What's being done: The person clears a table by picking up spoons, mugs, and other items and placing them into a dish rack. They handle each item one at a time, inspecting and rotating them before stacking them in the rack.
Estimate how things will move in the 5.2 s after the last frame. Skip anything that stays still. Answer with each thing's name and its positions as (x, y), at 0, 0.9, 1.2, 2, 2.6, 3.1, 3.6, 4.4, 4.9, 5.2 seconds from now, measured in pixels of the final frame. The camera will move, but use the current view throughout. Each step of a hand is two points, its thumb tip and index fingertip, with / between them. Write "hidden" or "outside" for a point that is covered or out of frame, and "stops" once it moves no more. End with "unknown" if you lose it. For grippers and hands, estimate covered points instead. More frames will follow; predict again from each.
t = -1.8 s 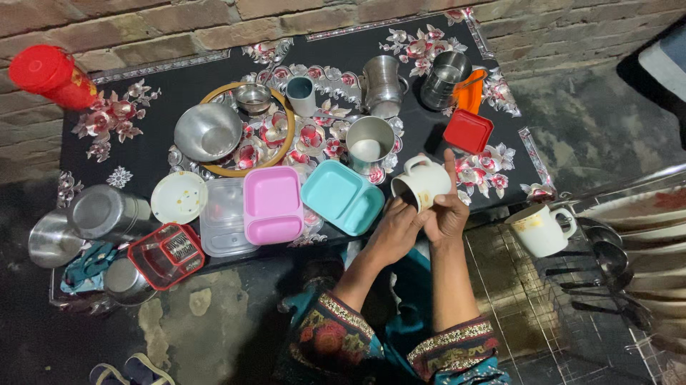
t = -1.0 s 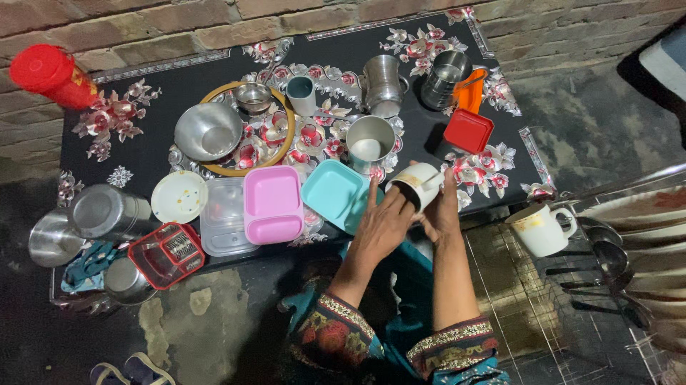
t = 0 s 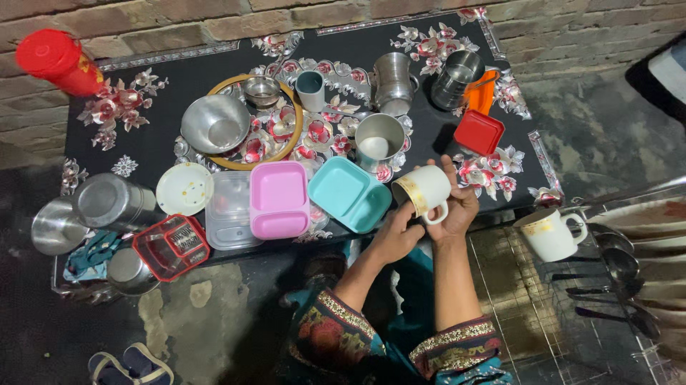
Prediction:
white mug with gold pattern: (422, 189) (416, 185) (412, 186) (404, 180) (386, 185) (379, 208) (375, 186) (366, 176) (369, 176) (377, 179)
left hand: (421, 224)/(428, 204) (413, 213)/(421, 197) (416, 214)/(423, 199) (411, 201)/(413, 193) (383, 203)/(376, 193) (375, 196)/(369, 191) (392, 195)/(353, 161) (376, 192)/(349, 159) (338, 172)/(361, 162) (345, 172)/(365, 164)
right hand: (457, 190)/(443, 158) (442, 174)/(424, 162) (434, 176)/(417, 164) (416, 182)/(422, 160) (409, 168)/(389, 164) (386, 178)/(380, 167) (393, 173)/(394, 167) (404, 164)/(385, 159) (405, 173)/(392, 158) (414, 171)/(399, 158)

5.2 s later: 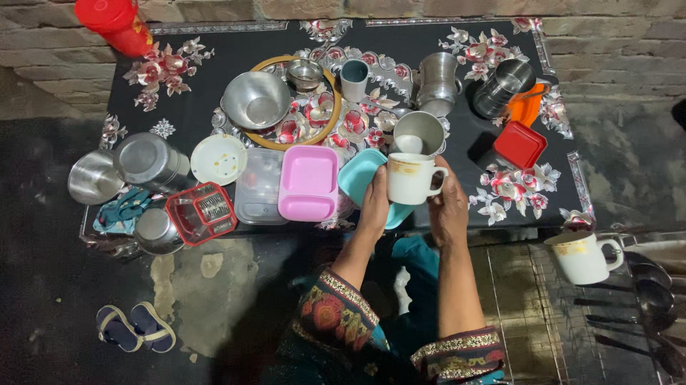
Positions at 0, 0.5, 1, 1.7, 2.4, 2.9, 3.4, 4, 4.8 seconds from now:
white mug with gold pattern: (411, 179) (453, 197) (447, 198) (445, 196) (465, 201) (484, 209) (501, 215) (519, 224) (520, 235)
left hand: (380, 167)/(399, 162) (437, 222)/(432, 174) (434, 217)/(437, 171) (449, 220)/(442, 168) (473, 226)/(465, 172) (491, 232)/(488, 180) (510, 235)/(493, 184) (499, 222)/(510, 208) (473, 233)/(489, 231)
right hand: (452, 176)/(436, 161) (486, 181)/(469, 160) (483, 179)/(450, 170) (481, 182)/(459, 171) (504, 189)/(471, 175) (524, 198)/(487, 183) (544, 220)/(522, 195) (514, 237)/(543, 214) (510, 259)/(552, 219)

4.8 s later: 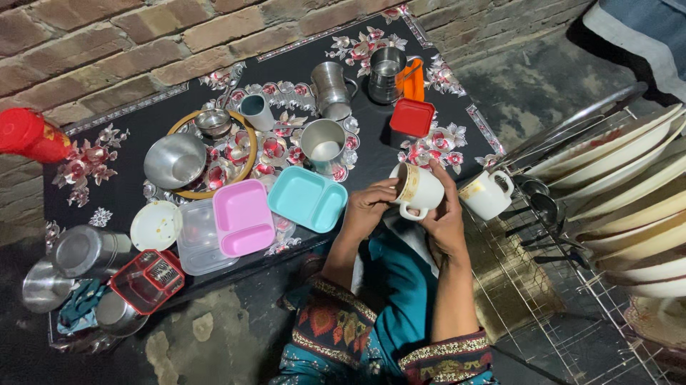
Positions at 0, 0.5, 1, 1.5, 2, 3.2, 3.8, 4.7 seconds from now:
white mug with gold pattern: (418, 188) (427, 192) (426, 196) (422, 199) (421, 200) (431, 206) (429, 201) (438, 207)
left hand: (388, 201)/(397, 194) (402, 211)/(405, 198) (420, 212)/(420, 202) (416, 206)/(422, 197) (406, 201)/(419, 193) (416, 216)/(426, 204) (412, 208)/(417, 194) (422, 220)/(421, 206)
right hand: (409, 211)/(433, 165) (424, 223)/(452, 181) (438, 209)/(439, 192) (422, 209)/(441, 175) (423, 219)/(437, 183) (448, 201)/(433, 190) (454, 201)/(445, 179) (462, 221)/(440, 208)

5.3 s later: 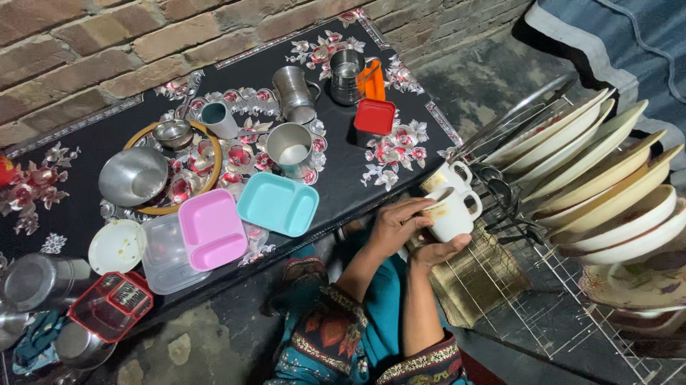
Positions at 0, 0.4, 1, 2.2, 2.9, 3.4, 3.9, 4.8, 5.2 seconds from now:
white mug with gold pattern: (448, 214) (464, 223) (473, 230) (457, 239) (456, 235) (458, 233) (463, 232) (472, 218) (472, 218)
left hand: (430, 221)/(431, 201) (444, 227)/(449, 207) (453, 232)/(461, 213) (451, 246)/(452, 225) (450, 243)/(450, 225) (456, 240)/(460, 218) (455, 242)/(463, 220) (424, 231)/(431, 209) (395, 220)/(402, 200)
right hand: (468, 238)/(450, 212) (479, 251)/(469, 217) (488, 257)/(476, 228) (482, 262)/(469, 241) (480, 256)/(469, 238) (475, 254)/(472, 239) (476, 255)/(477, 245) (444, 241)/(481, 251) (405, 227)/(425, 220)

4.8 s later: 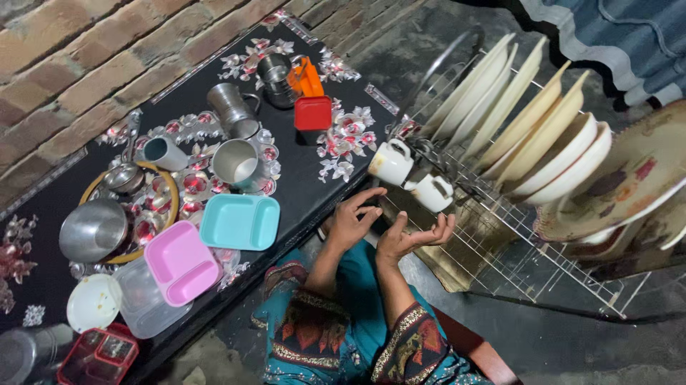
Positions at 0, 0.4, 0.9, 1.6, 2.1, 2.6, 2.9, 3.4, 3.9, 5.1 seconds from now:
gray mug with teal interior: (164, 153) (164, 153) (164, 153) (164, 153) (164, 153) (164, 153) (155, 147) (174, 155) (180, 179) (308, 175)
left hand: (381, 208)/(384, 185) (353, 205)/(354, 184) (294, 204)/(288, 183) (199, 226)/(183, 214) (159, 241)/(140, 230) (156, 233)/(138, 223) (158, 231)/(141, 220) (168, 227)/(152, 216) (191, 220)/(150, 209) (303, 180)/(275, 161)
right hand: (405, 212)/(440, 214) (365, 209)/(380, 197) (303, 199)/(308, 184) (205, 225)/(193, 214) (167, 236)/(152, 226) (156, 187)/(137, 165) (153, 173)/(133, 149) (168, 167)/(164, 165) (161, 197)/(174, 191) (320, 185)/(323, 167)

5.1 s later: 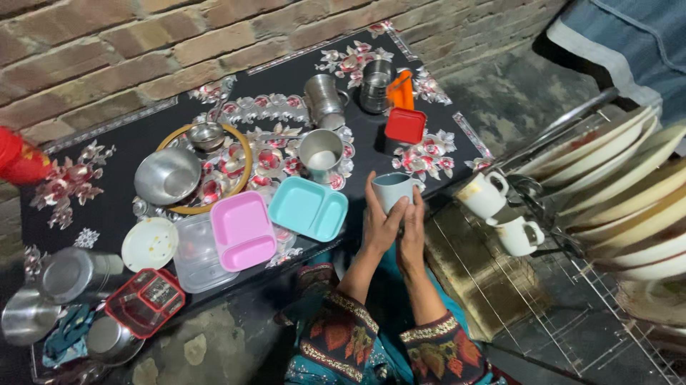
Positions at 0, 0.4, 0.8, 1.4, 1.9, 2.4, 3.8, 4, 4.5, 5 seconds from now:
gray mug with teal interior: (393, 192) (396, 197) (403, 197) (424, 196) (430, 203) (412, 211) (413, 210) (414, 209) (418, 209) (407, 201)
left hand: (404, 200)/(373, 172) (390, 185)/(383, 173) (385, 180)/(389, 174) (429, 194)/(415, 172) (440, 221)/(421, 181) (423, 198)/(411, 184) (415, 205)/(415, 185) (424, 220)/(420, 181) (425, 221)/(418, 179) (423, 208)/(409, 180)
right hand: (413, 208)/(414, 190) (410, 206)/(413, 188) (409, 210)/(417, 186) (423, 209)/(422, 192) (458, 204)/(430, 193) (436, 203)/(412, 197) (433, 203)/(406, 199) (429, 208)/(409, 199) (431, 207)/(406, 202) (430, 200)/(408, 194)

